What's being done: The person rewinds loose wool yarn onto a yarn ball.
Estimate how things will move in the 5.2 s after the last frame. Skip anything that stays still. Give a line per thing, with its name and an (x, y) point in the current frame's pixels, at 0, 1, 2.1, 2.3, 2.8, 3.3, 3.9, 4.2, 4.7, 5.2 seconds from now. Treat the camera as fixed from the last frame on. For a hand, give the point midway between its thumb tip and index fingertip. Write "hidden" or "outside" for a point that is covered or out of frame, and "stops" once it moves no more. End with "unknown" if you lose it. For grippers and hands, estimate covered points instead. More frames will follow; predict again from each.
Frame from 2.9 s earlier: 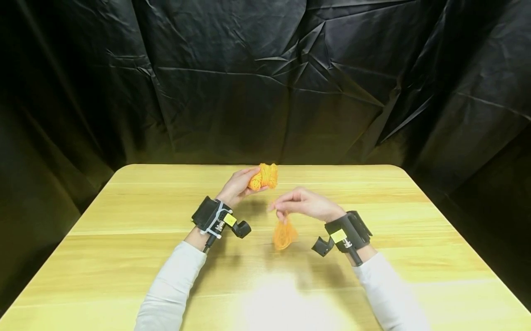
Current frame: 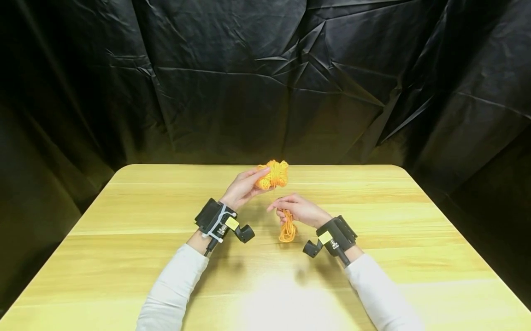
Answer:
orange yarn ball: (272, 176) (279, 200) (271, 180) (272, 183) (277, 194) (276, 202) (269, 189) (274, 184) (277, 191) (277, 202)
left hand: (264, 171) (273, 194) (263, 173) (266, 173) (272, 187) (273, 194) (265, 184) (266, 177) (270, 183) (271, 196)
right hand: (265, 209) (281, 182) (265, 220) (266, 214) (277, 191) (278, 176) (269, 197) (268, 220) (279, 201) (281, 182)

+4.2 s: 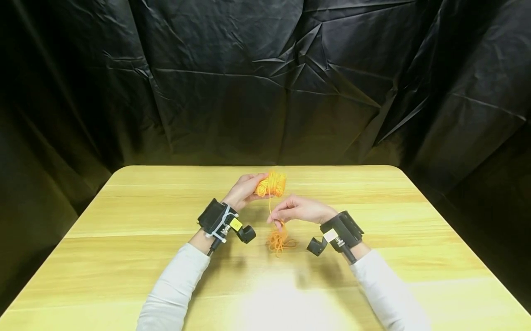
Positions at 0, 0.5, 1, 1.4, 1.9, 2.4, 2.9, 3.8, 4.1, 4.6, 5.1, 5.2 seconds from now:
orange yarn ball: (271, 185) (274, 192) (274, 203) (266, 200) (264, 185) (268, 183) (275, 196) (278, 203) (276, 194) (271, 183) (268, 176) (268, 176)
left hand: (263, 178) (268, 183) (269, 197) (261, 192) (255, 174) (262, 174) (269, 187) (273, 198) (268, 189) (264, 179) (259, 171) (258, 170)
right hand: (266, 221) (277, 201) (279, 183) (279, 170) (273, 197) (273, 207) (283, 193) (277, 184) (275, 180) (272, 182) (270, 195) (269, 200)

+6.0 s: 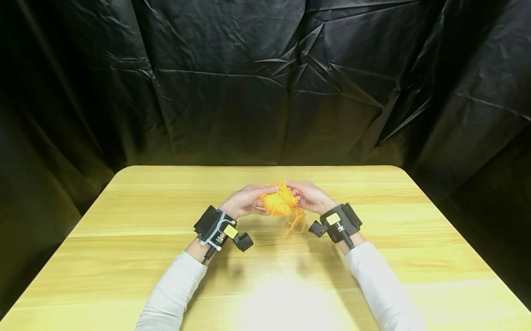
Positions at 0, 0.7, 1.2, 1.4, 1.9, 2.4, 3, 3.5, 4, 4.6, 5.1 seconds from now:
orange yarn ball: (280, 200) (275, 190) (273, 182) (275, 187) (279, 197) (280, 209) (270, 188) (267, 177) (276, 194) (275, 197) (268, 179)
left hand: (273, 192) (265, 184) (264, 176) (267, 180) (273, 190) (276, 201) (260, 181) (257, 169) (269, 187) (267, 191) (257, 173)
right hand: (280, 187) (271, 184) (268, 210) (270, 208) (279, 195) (278, 181) (271, 188) (269, 208) (279, 191) (274, 179) (270, 193)

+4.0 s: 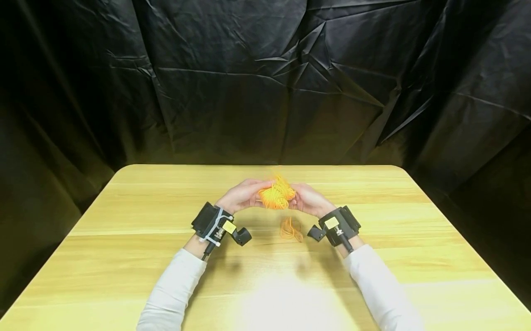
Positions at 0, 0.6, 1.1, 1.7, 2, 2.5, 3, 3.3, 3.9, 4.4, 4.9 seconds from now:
orange yarn ball: (276, 194) (276, 197) (269, 178) (274, 182) (278, 194) (280, 207) (273, 191) (268, 179) (270, 181) (279, 202) (278, 206)
left hand: (269, 187) (268, 190) (258, 173) (264, 177) (271, 188) (273, 199) (261, 182) (255, 172) (261, 175) (273, 194) (272, 198)
right hand: (280, 191) (275, 179) (270, 193) (275, 204) (283, 199) (278, 187) (275, 186) (274, 192) (271, 207) (278, 198) (277, 188)

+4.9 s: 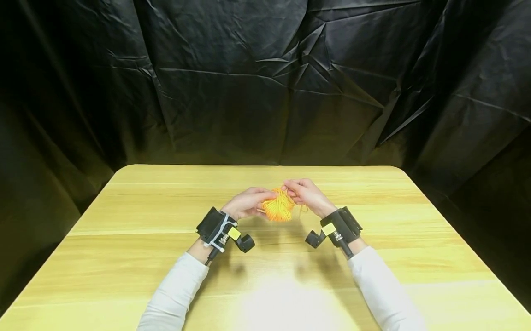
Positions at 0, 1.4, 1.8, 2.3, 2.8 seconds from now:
orange yarn ball: (278, 206) (271, 182) (277, 201) (275, 201) hidden
left hand: (272, 198) (261, 175) (270, 192) (268, 194) unknown
right hand: (277, 188) (277, 205) (278, 192) (276, 186) unknown

